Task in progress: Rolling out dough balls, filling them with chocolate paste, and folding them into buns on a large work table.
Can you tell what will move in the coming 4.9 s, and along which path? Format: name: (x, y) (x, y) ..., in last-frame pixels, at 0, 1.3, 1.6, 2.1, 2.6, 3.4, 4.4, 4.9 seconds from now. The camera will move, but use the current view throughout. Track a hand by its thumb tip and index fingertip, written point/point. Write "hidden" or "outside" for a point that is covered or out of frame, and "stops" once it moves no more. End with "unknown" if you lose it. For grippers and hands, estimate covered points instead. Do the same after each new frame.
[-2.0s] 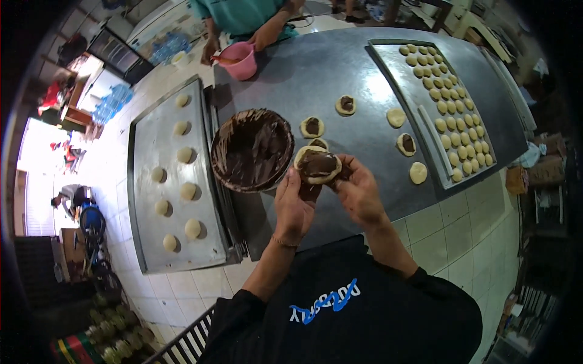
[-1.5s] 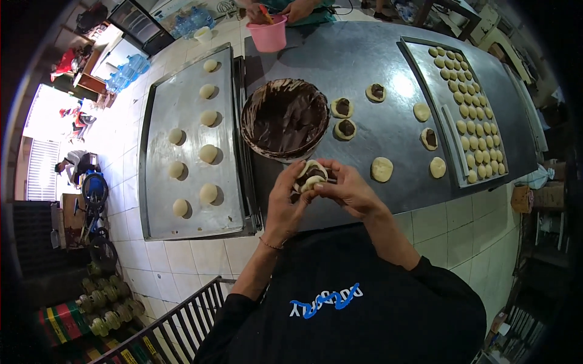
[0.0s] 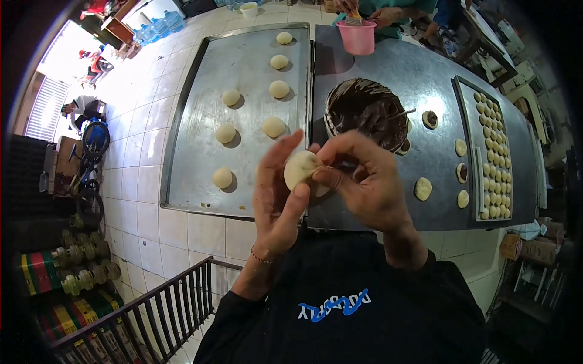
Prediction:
chocolate-filled dough bun: (304, 172) (246, 72) (242, 71) stops
chocolate-filled dough bun: (462, 173) (462, 173) (462, 173) (462, 173) (451, 170) (420, 183) (448, 198) (399, 191)
left hand: (302, 180)/(292, 141) (240, 79)/(236, 64) (255, 72)/(253, 64) (308, 149)/(319, 145) (440, 161)/(445, 165) (411, 188)/(419, 172) (443, 207)/(435, 184) (391, 188)/(379, 167)
right hand: (322, 172)/(319, 159) (244, 79)/(252, 58) (271, 158)/(275, 141) (461, 196)/(466, 194) (463, 178)/(463, 171) (431, 197)/(431, 179) (459, 201)/(460, 189) (420, 195)/(421, 187)

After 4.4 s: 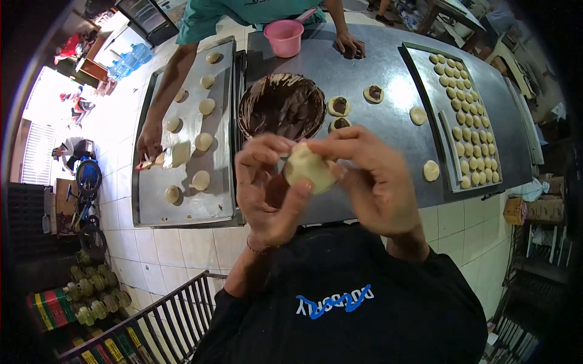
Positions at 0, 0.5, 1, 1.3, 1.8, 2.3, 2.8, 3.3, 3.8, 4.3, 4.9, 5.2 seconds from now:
chocolate-filled dough bun: (309, 169) (270, 176) (162, 219) (149, 203) (146, 199) stops
chocolate-filled dough bun: (341, 126) (341, 126) (341, 126) (341, 126) (341, 126) (353, 147) (337, 158) (327, 162) (299, 164) (306, 150) (183, 182) (137, 171)
left hand: (301, 181)/(274, 158) (259, 175)/(253, 157) (154, 207)/(167, 206) (157, 196)/(141, 193) (250, 184)/(257, 170) (327, 146)/(342, 147) (331, 170)/(327, 147) (301, 181)/(309, 127) (290, 151)/(259, 116) (295, 156)/(288, 132) (176, 178)/(197, 170) (145, 165)/(140, 164)
right hand: (327, 169)/(324, 153) (292, 174)/(290, 166) (164, 217)/(155, 210) (193, 215)/(186, 209) (364, 141)/(367, 134) (365, 159)/(361, 147) (344, 170)/(338, 150) (334, 173)/(330, 155) (312, 170)/(302, 149) (319, 151)/(315, 141) (199, 182)/(195, 175) (142, 179)/(134, 167)

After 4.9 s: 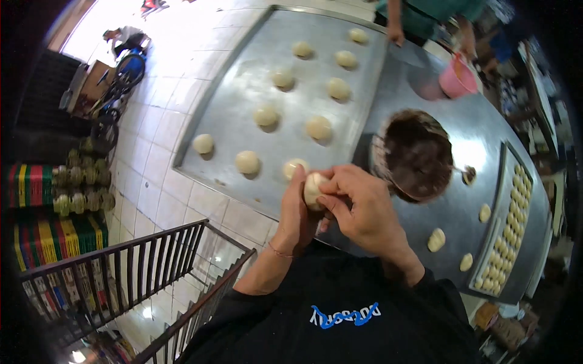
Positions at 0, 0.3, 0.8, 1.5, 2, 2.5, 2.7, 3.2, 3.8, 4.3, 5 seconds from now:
chocolate-filled dough bun: (316, 191) (221, 109) (227, 106) stops
chocolate-filled dough bun: (469, 175) (469, 175) (469, 175) (469, 175) (469, 207) (422, 243) (433, 247) (468, 284) (461, 285) (456, 277) (453, 269)
left hand: (291, 165)/(323, 171) (229, 105)/(222, 99) (230, 115)/(217, 100) (255, 104)/(234, 93) (456, 199)/(461, 202) (419, 244)/(419, 222) (419, 250)/(432, 230) (439, 273)/(473, 247) (439, 273)/(449, 244) (439, 261)/(441, 237) (433, 246)/(441, 218)
right hand: (329, 196)/(328, 185) (233, 132)/(229, 110) (236, 122)/(243, 94) (462, 203)/(466, 201) (470, 215)/(473, 204) (423, 250)/(422, 237) (428, 258)/(431, 236) (451, 279)/(469, 268) (456, 276)/(461, 269) (451, 270)/(455, 262) (441, 251)/(443, 242)

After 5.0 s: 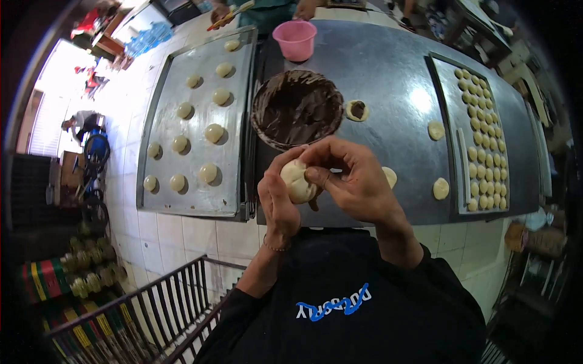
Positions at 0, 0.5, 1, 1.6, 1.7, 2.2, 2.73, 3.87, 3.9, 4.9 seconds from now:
chocolate-filled dough bun: (299, 180) (171, 146) (158, 116) (164, 114) stops
chocolate-filled dough bun: (357, 110) (357, 110) (357, 110) (357, 110) (357, 110) (358, 113) (357, 172) (329, 185) (329, 183) (247, 162)
left hand: (268, 170)/(299, 146) (179, 138)/(191, 139) (161, 128)/(150, 115) (167, 127)/(160, 118) (160, 143)/(160, 138) (341, 163)/(346, 156) (352, 170)/(349, 157) (312, 186)/(268, 130) (315, 180)/(271, 125) (226, 154)/(229, 134)
right hand: (310, 174)/(305, 165) (187, 153)/(180, 138) (170, 120)/(172, 107) (274, 208)/(274, 201) (346, 190)/(348, 187) (365, 118)/(364, 110) (376, 184)/(372, 173) (342, 206)/(343, 187) (341, 203)/(341, 184) (245, 149)/(246, 142)

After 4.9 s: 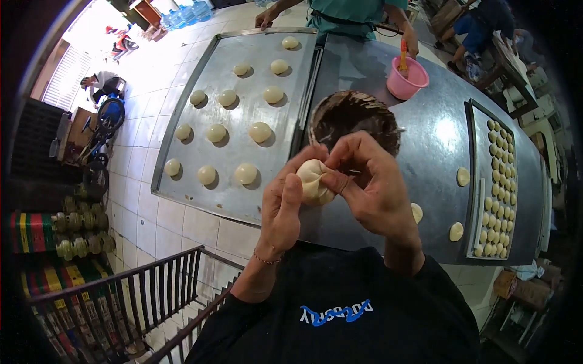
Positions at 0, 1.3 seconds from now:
chocolate-filled dough bun: (314, 181) (259, 46)
left hand: (304, 171)/(301, 146) (259, 49)/(245, 36)
right hand: (328, 172)/(328, 163) (270, 46)/(274, 38)

